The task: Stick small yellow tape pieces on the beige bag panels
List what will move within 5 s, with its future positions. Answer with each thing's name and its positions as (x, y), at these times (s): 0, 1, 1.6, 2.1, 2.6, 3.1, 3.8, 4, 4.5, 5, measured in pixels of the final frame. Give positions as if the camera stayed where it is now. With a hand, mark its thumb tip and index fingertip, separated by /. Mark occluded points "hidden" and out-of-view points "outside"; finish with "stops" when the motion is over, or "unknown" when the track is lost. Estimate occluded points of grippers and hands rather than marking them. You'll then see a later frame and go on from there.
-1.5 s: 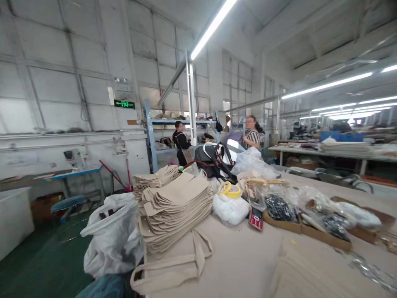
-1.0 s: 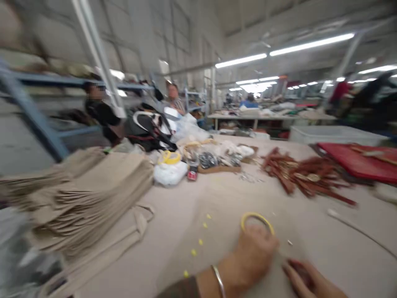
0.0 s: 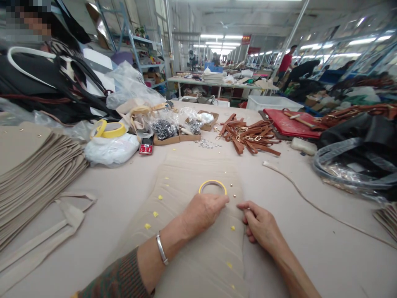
thin yellow tape roll: (213, 194) (221, 205) (217, 207) (210, 211) (210, 209) (209, 210) (216, 215) (216, 214) (214, 203) (210, 198)
left hand: (223, 206)/(227, 203) (234, 223)/(240, 211) (234, 224)/(232, 225) (224, 226)/(224, 229) (225, 226)/(223, 227) (222, 225)/(223, 226) (231, 229)/(240, 210) (233, 230)/(238, 211) (230, 211)/(227, 215) (223, 215)/(222, 217)
right hand: (243, 210)/(237, 207) (243, 222)/(235, 223) (237, 220)/(238, 225) (239, 222)/(241, 225) (236, 222)/(236, 227) (238, 226)/(238, 229) (242, 225)/(235, 218) (239, 227)/(231, 224) (235, 213)/(231, 215) (237, 207)/(239, 212)

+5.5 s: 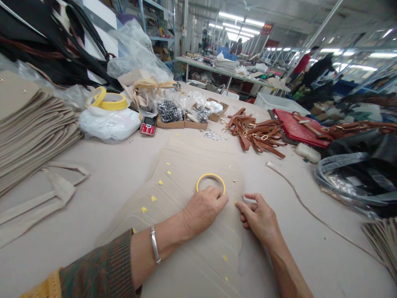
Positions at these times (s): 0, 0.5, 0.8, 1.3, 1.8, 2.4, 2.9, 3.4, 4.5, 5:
thin yellow tape roll: (211, 187) (206, 175) (211, 179) (219, 192) (216, 192) (209, 188) (209, 188) (212, 186) (214, 187) (216, 188)
left hand: (221, 203)/(221, 204) (214, 189)/(217, 191) (221, 193)/(225, 192) (232, 209)/(236, 200) (227, 207)/(226, 212) (219, 204)/(220, 205) (218, 203)/(220, 205) (220, 202)/(222, 204) (226, 202)/(224, 205) (226, 201)/(225, 205)
right hand: (239, 201)/(241, 198) (237, 203)/(233, 206) (237, 212)/(233, 213) (237, 209)/(231, 210) (238, 200)/(237, 203) (232, 203)/(231, 207) (238, 204)/(238, 208) (230, 208)/(228, 211) (231, 198)/(230, 202) (236, 189)/(237, 193)

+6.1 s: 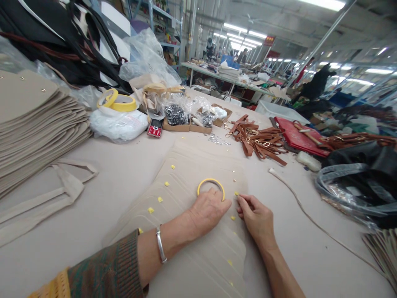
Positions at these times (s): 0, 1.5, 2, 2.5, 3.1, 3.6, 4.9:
thin yellow tape roll: (211, 191) (216, 187) (212, 182) (210, 188) (215, 188) (219, 191) (211, 189)
left hand: (222, 206)/(222, 209) (230, 200)/(228, 205) (222, 195)/(222, 196) (218, 201)/(221, 202) (229, 203)/(237, 188) (229, 203)/(230, 204) (220, 204)/(221, 205)
right hand: (239, 197)/(238, 198) (237, 199)/(234, 202) (234, 185)/(234, 189) (238, 187)/(237, 189) (242, 191)/(239, 185) (238, 207)/(233, 207) (236, 210)/(236, 211)

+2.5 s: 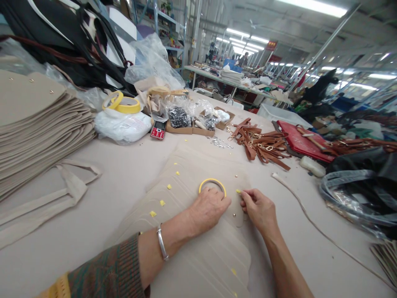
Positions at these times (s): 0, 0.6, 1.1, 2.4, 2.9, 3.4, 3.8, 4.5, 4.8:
thin yellow tape roll: (212, 191) (218, 192) (222, 195) (213, 193) (213, 190) (213, 180) (224, 198) (224, 198) (228, 201)
left hand: (221, 206)/(223, 207) (232, 207)/(241, 192) (233, 208)/(233, 209) (223, 208)/(224, 209) (226, 203)/(225, 206) (219, 193)/(222, 195) (233, 211)/(245, 198) (235, 209)/(235, 217) (237, 210)/(237, 220)
right hand: (242, 191)/(240, 193) (245, 196)/(242, 189) (242, 212)/(236, 212) (239, 215)/(239, 216) (234, 214)/(232, 219) (250, 209)/(246, 204) (248, 214)/(244, 206) (247, 216)/(239, 216) (244, 206)/(242, 212)

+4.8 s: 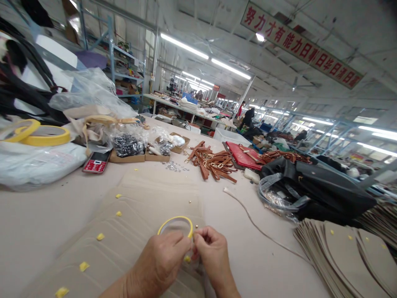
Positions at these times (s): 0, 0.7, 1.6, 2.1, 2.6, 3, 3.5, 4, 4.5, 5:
thin yellow tape roll: (176, 233) (166, 226) (165, 228) (171, 228) (176, 231) (175, 230) (171, 224) (170, 226) (167, 209) (165, 216)
left hand: (184, 242)/(186, 253) (172, 245)/(177, 247) (173, 245)/(177, 246) (182, 240)/(190, 232) (188, 250)/(194, 232) (186, 244)/(187, 247) (182, 242)/(183, 243) (179, 242)/(182, 243) (175, 220)/(179, 221) (171, 230)/(179, 229)
right hand: (195, 233)/(194, 240) (195, 248)/(198, 255) (195, 259)/(195, 262) (192, 261)/(190, 274) (194, 247)/(187, 251) (193, 242)/(191, 245) (199, 231)/(200, 236) (196, 230)/(201, 224) (196, 231)/(194, 234) (200, 229)/(196, 224)

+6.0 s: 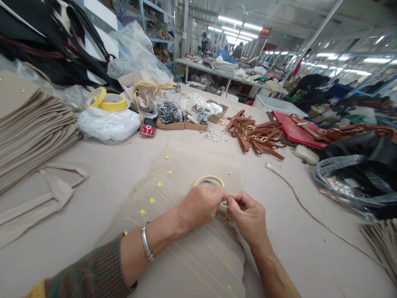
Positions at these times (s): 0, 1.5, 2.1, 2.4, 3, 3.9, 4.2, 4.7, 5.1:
thin yellow tape roll: (209, 186) (208, 182) (213, 187) (210, 186) (207, 185) (206, 172) (208, 171) (212, 180) (213, 181)
left hand: (221, 200)/(221, 203) (215, 193)/(219, 195) (223, 203)/(230, 192) (219, 197)/(221, 201) (217, 201)/(218, 202) (217, 183)/(219, 186) (216, 180)/(220, 182) (223, 194)/(232, 185) (224, 195)/(229, 187)
right hand: (229, 197)/(227, 201) (228, 202)/(227, 209) (230, 202)/(224, 203) (228, 200)/(225, 200) (231, 185)/(230, 188) (229, 188)/(227, 191) (237, 189)/(232, 187) (233, 194)/(228, 189) (231, 195)/(226, 197)

